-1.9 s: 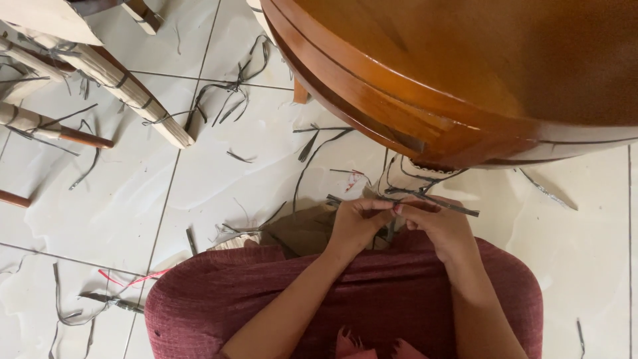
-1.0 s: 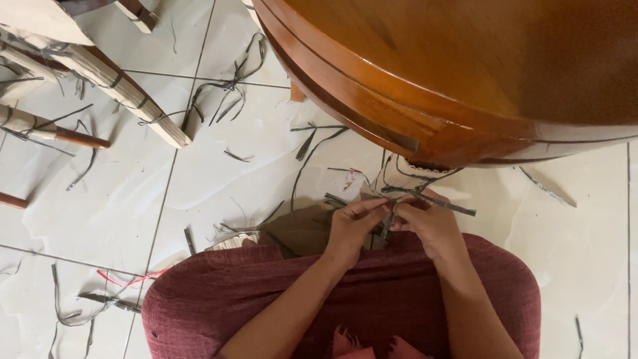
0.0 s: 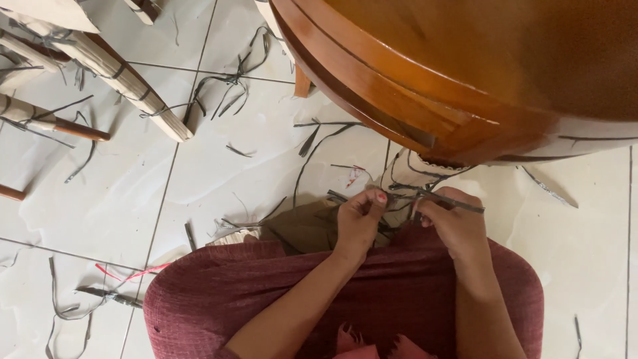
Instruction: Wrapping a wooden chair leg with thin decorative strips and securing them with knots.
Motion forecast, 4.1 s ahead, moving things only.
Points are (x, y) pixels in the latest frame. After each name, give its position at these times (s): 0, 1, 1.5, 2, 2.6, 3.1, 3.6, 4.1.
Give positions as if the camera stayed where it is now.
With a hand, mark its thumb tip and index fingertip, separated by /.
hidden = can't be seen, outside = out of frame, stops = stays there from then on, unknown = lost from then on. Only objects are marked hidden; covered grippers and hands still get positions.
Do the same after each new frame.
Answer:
thin dark grey plastic strip: hidden (349, 230) (345, 226) (388, 221) (413, 194) (383, 194) (393, 213) (392, 225)
left hand: (383, 191)/(388, 197) (392, 305)/(389, 283) (358, 267)/(351, 273) (377, 230)/(384, 225) (367, 198)/(372, 190) (370, 191)/(357, 160) (367, 199)/(370, 196) (388, 218)/(399, 215)
right hand: (416, 203)/(418, 207) (367, 242)/(356, 240) (353, 221)/(352, 201) (397, 222)/(396, 218) (464, 206)/(459, 201) (416, 168)/(421, 175) (424, 205)/(423, 207) (396, 235)/(397, 239)

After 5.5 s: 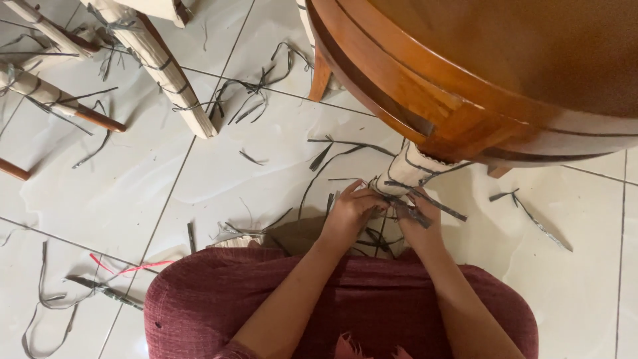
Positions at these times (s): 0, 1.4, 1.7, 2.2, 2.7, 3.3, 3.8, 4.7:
thin dark grey plastic strip: (387, 204) (364, 188) (365, 188) (362, 185) (365, 188) (366, 201) stops
left hand: (378, 203)/(385, 205) (359, 190)/(355, 172) (359, 190)/(357, 170) (359, 185)/(352, 164) (360, 193)/(356, 178) (361, 194)/(365, 200) (342, 188)/(353, 192) (348, 191)/(357, 195)
right hand: (401, 203)/(399, 189) (414, 234)/(412, 235) (388, 202)/(386, 195) (370, 197)/(362, 194) (379, 200)/(377, 203) (374, 202)/(372, 200) (372, 202)/(370, 194) (373, 197)/(372, 199)

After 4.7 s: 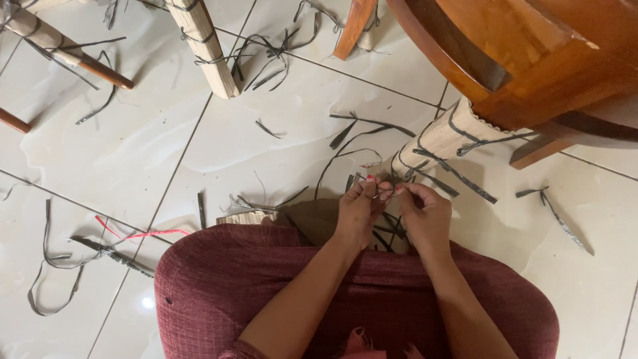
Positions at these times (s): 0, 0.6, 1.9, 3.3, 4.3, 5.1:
thin dark grey plastic strip: (390, 185) (388, 184) (394, 186) (393, 185) (394, 179) (408, 177)
left hand: (372, 177)/(380, 182) (366, 180)/(377, 181) (390, 184)/(392, 190) (391, 176)/(396, 188) (361, 170)/(368, 178) (405, 177)/(402, 180)
right hand: (401, 186)/(399, 189) (393, 193)/(393, 189) (399, 193)/(401, 190) (397, 194)/(392, 194) (421, 187)/(421, 190) (428, 181)/(431, 181)

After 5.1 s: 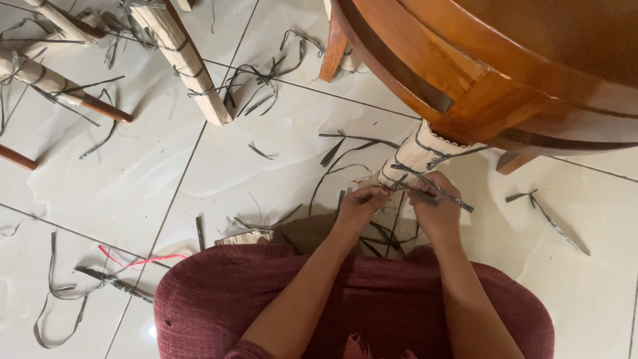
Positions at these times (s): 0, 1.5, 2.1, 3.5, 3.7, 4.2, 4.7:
right hand: (413, 190)/(416, 190) (414, 186)/(411, 188) (387, 207)/(395, 206) (395, 195)/(395, 191) (398, 202)/(391, 194) (393, 198)/(396, 200) (388, 196)/(393, 199)

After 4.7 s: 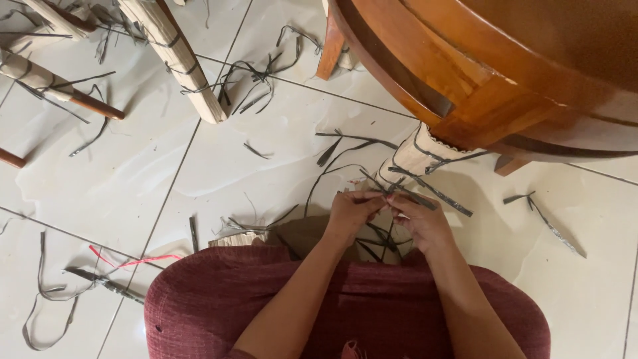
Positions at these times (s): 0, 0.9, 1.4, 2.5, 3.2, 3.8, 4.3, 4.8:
thin dark grey plastic strip: hidden hidden hidden hidden (370, 242) (362, 227) (393, 229) (423, 214)
left hand: (388, 199)/(384, 196) (386, 202)/(387, 194) (385, 205)/(386, 194) (375, 201)/(364, 192) (319, 238)/(316, 219) (352, 238)/(357, 240) (341, 233)/(354, 238) (347, 184)/(344, 155)
right hand: (385, 197)/(390, 200) (393, 198)/(398, 198) (392, 198)/(394, 198) (403, 188)/(405, 193) (384, 253)/(380, 252) (360, 234)/(351, 205) (429, 227)/(429, 234) (436, 164)/(433, 166)

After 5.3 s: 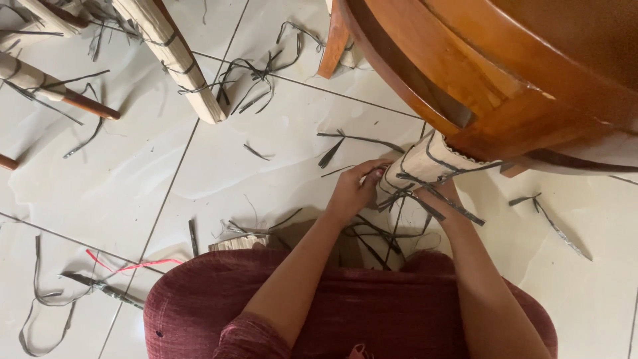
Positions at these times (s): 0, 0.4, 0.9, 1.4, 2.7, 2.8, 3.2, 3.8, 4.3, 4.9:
thin dark grey plastic strip: (387, 187) (377, 201) (382, 210) (382, 212) (380, 207) stops
left hand: (382, 169)/(393, 158) (359, 197)/(361, 196) (380, 207)/(373, 204) (382, 210)/(378, 207) (382, 207)/(370, 212) (377, 211)/(362, 202) (373, 207)/(374, 205) (375, 217)/(370, 217) (358, 201)/(358, 213) (368, 191)/(375, 207)
right hand: (424, 179)/(420, 183) (411, 191)/(413, 200) (391, 218)/(389, 222) (388, 215)/(398, 214) (384, 210)/(393, 203) (385, 212)/(396, 205) (387, 212)/(393, 205) (391, 214)/(393, 205) (400, 205)/(400, 203) (401, 205)/(399, 203)

